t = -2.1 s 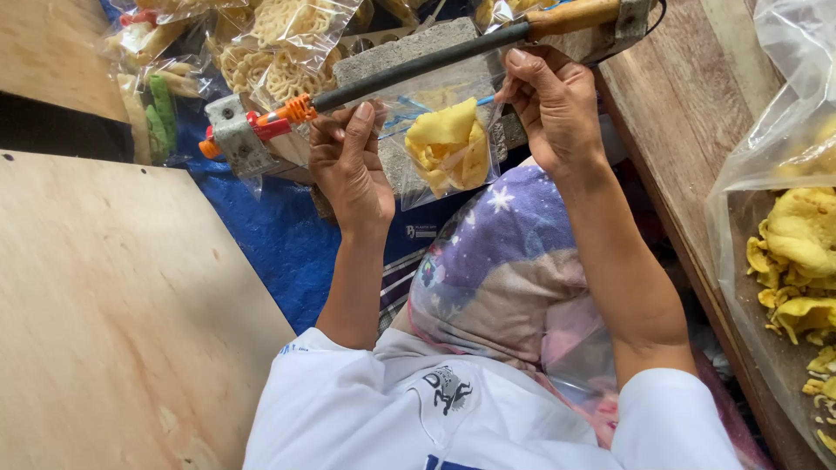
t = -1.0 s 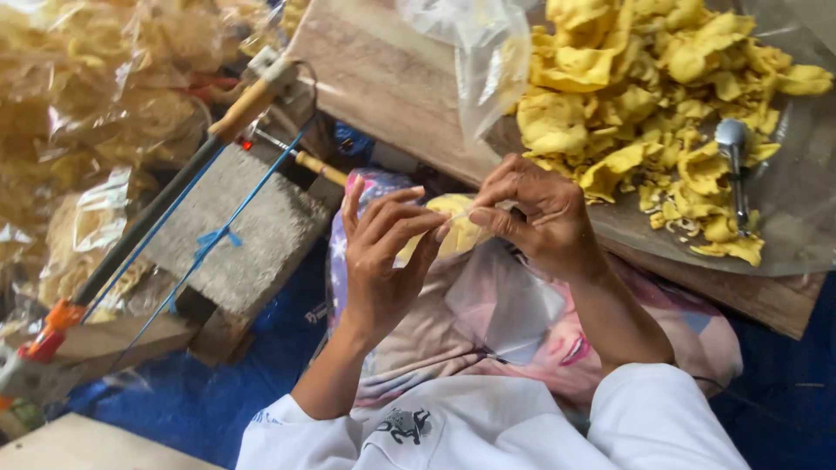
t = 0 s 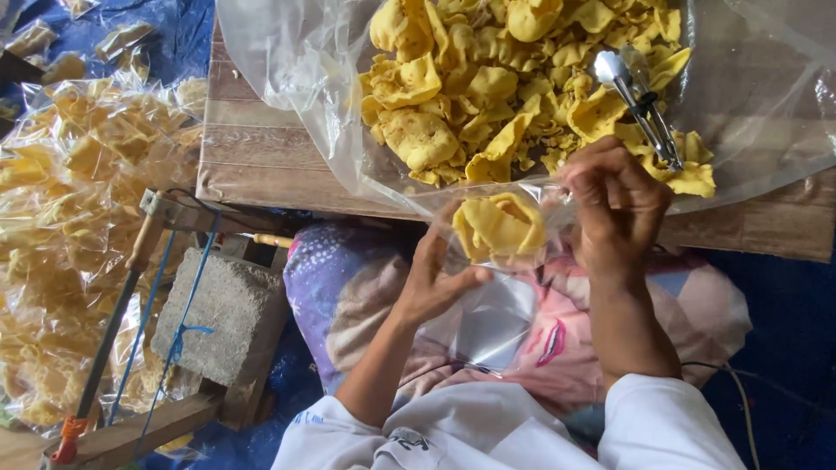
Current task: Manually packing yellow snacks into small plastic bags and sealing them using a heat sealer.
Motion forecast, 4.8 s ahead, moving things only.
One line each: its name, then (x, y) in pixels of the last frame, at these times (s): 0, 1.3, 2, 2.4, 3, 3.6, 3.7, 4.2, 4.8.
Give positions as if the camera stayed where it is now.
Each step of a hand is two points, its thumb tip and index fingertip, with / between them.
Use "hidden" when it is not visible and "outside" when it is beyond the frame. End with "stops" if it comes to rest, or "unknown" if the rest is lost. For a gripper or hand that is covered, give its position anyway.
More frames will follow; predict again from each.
small clear plastic bag of yellow snacks: (500, 228) (382, 128) hidden hidden hidden hidden hidden hidden hidden
small clear plastic bag: hidden hidden hidden hidden (497, 298) (614, 209) (615, 181) (576, 179) (498, 158)
metal tongs: (640, 107) (640, 107) (640, 107) (640, 107) (640, 107) (640, 107) (640, 107) (640, 107) (667, 96)
left hand: (503, 281)/(479, 204) (510, 348)/(507, 299) (516, 366)/(518, 360) (505, 351)/(509, 346) (518, 279)/(512, 278) (539, 208)/(548, 205) (536, 199)/(542, 197) (495, 198)/(502, 178) (453, 178)/(461, 175)
right hand: (572, 171)/(567, 183) (405, 144)/(381, 84) (193, 293)/(167, 269) (404, 292)/(402, 277) (530, 295)/(526, 277) (703, 190)/(716, 185) (712, 183)/(727, 179) (647, 161)/(658, 162) (665, 133)/(692, 100)

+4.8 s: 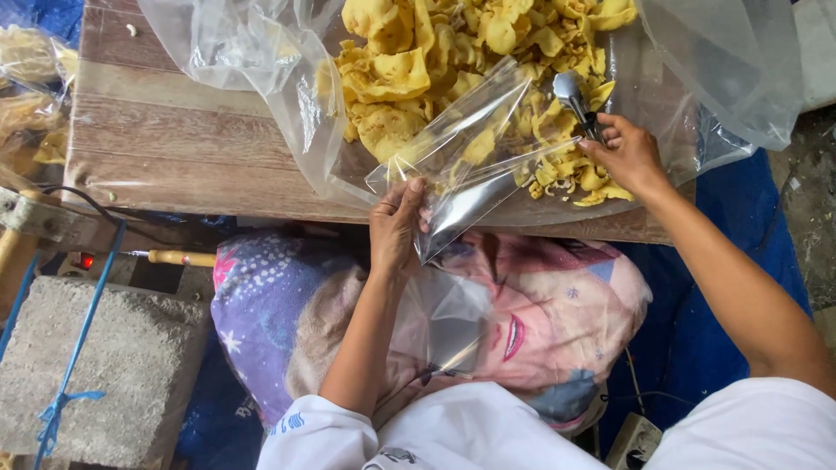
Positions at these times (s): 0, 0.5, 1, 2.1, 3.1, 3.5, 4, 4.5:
small clear plastic bag: (464, 163) (464, 163) (456, 157) (435, 141) (424, 129) (431, 138) (460, 158) (454, 162)
metal tongs: (584, 115) (653, 39) (643, 35) (636, 57) (588, 57) (624, 53) (624, 115) (619, 123)
left hand: (418, 182)/(421, 178) (416, 186)/(424, 183) (406, 184)/(416, 180) (392, 184)/(407, 177) (376, 172)/(390, 165) (382, 175)/(396, 164) (396, 199)/(413, 155) (422, 209)/(416, 154)
right hand: (583, 147)/(600, 121) (669, 57)/(670, 26) (654, 51)/(664, 23) (652, 98)/(665, 31) (597, 85)/(603, 58) (629, 82)/(614, 60) (658, 141)/(625, 109) (653, 145)/(621, 134)

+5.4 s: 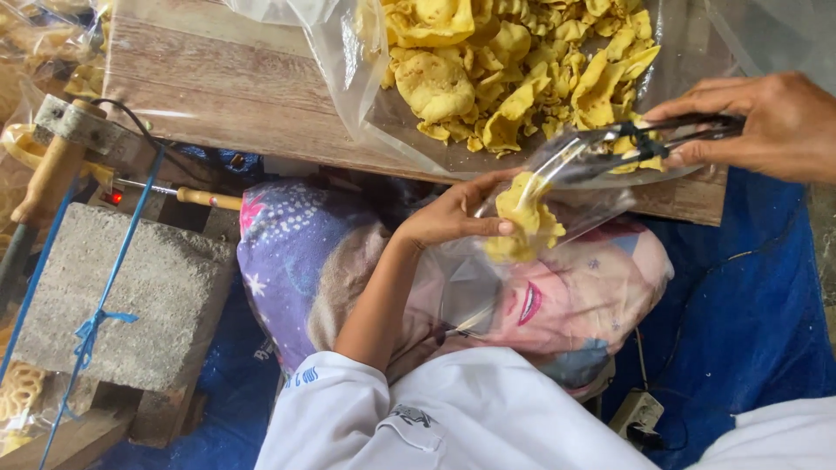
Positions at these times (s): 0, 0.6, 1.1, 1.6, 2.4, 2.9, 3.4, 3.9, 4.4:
small clear plastic bag: (533, 213) (500, 171) (487, 157) (515, 155) (480, 138) (477, 129) (485, 128) (493, 139) (487, 126)
metal tongs: (634, 141) outside (626, 5) (644, 97) hidden hidden hidden (636, 104) (637, 32)
left hand: (506, 229)/(525, 173) (477, 193)/(473, 137) (476, 172)/(462, 118) (511, 202)/(493, 131) (485, 171)/(454, 103) (479, 164)/(448, 98) (489, 165)/(453, 99) (504, 186)/(473, 116) (492, 173)/(453, 109)
right hand: (683, 161)/(655, 119) outside (641, 8)/(662, 9) (692, 93)/(659, 70) unknown

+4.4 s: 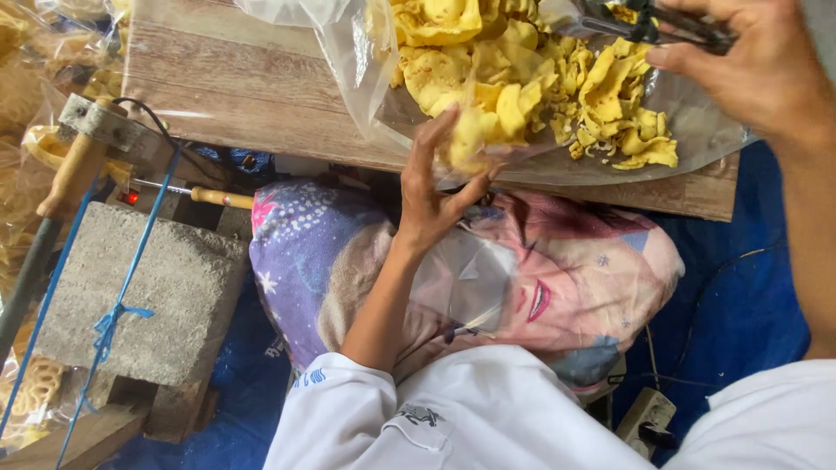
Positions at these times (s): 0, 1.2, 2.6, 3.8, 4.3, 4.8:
small clear plastic bag: (486, 124) (514, 150) (496, 182) (494, 187) (515, 189) (505, 195)
metal tongs: (644, 21) (567, 61) stops
left hand: (492, 172)/(450, 107) (516, 189)/(476, 109) (450, 162)/(457, 155) (400, 156)/(405, 160) (435, 149)/(442, 153) (407, 161)/(412, 165)
right hand: (653, 58)/(659, 11) (569, 110)/(566, 118) (555, 156)/(551, 167) (576, 144)/(566, 157) (583, 152)/(572, 168) (577, 157)/(567, 175)

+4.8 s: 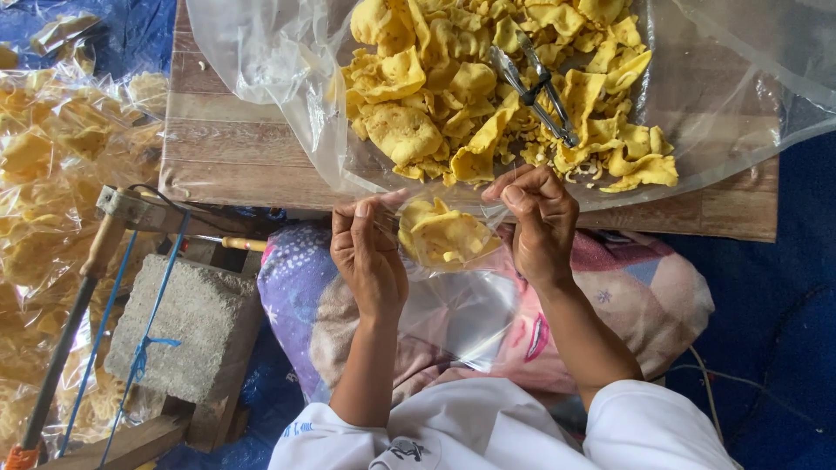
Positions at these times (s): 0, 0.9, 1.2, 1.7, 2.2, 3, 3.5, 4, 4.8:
small clear plastic bag: (447, 231) (442, 234) (439, 236) (431, 243) (350, 243) (133, 361) (90, 395) (91, 393) (86, 398)
left hand: (357, 210)/(364, 213) (352, 209)/(358, 215) (349, 212)/(355, 218) (342, 213)/(347, 219) (261, 238)/(265, 231) (85, 409)/(72, 413) (42, 461)/outside (45, 458)/outside (31, 466)/outside
right hand: (507, 189)/(507, 205) (501, 196)/(502, 209) (498, 197)/(498, 209) (489, 200)/(490, 212) (408, 187)/(409, 183) (151, 300)/(143, 299) (82, 334)/(92, 324) (75, 333)/(82, 325) (60, 333)/(71, 333)

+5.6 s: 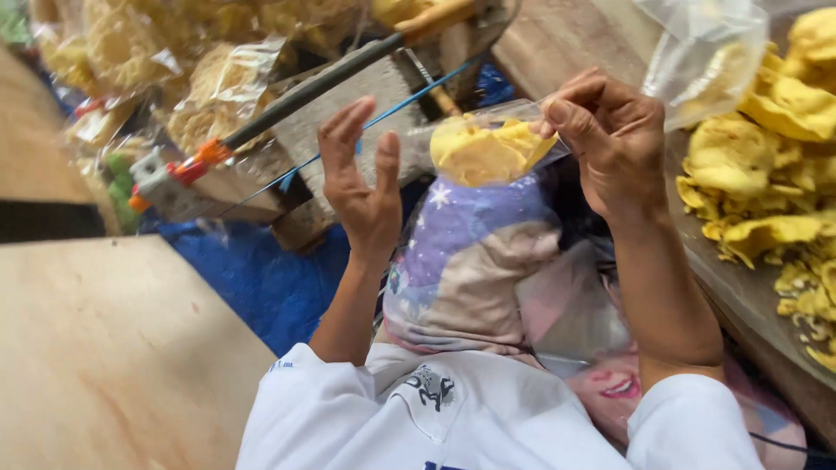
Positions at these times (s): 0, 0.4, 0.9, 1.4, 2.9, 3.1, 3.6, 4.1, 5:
small clear plastic bag: (489, 148) (714, 266) (821, 340) (772, 329) hidden hidden hidden hidden hidden
small clear plastic bag: hidden hidden hidden hidden hidden (645, 343) (751, 311) (680, 222) (624, 195)
left hand: (399, 141)/(383, 116) (740, 256)/(746, 250) (782, 293)/(789, 295) (739, 351)/(764, 279) (602, 373)/(604, 370) (656, 337)/(654, 332) (676, 300)/(678, 291) (637, 238)/(637, 231) (575, 211)/(580, 216)
right hand: (552, 113)/(556, 112) (741, 263)/(759, 245) outside outside (642, 326)/(634, 307) (674, 345)/(668, 319) outside outside outside

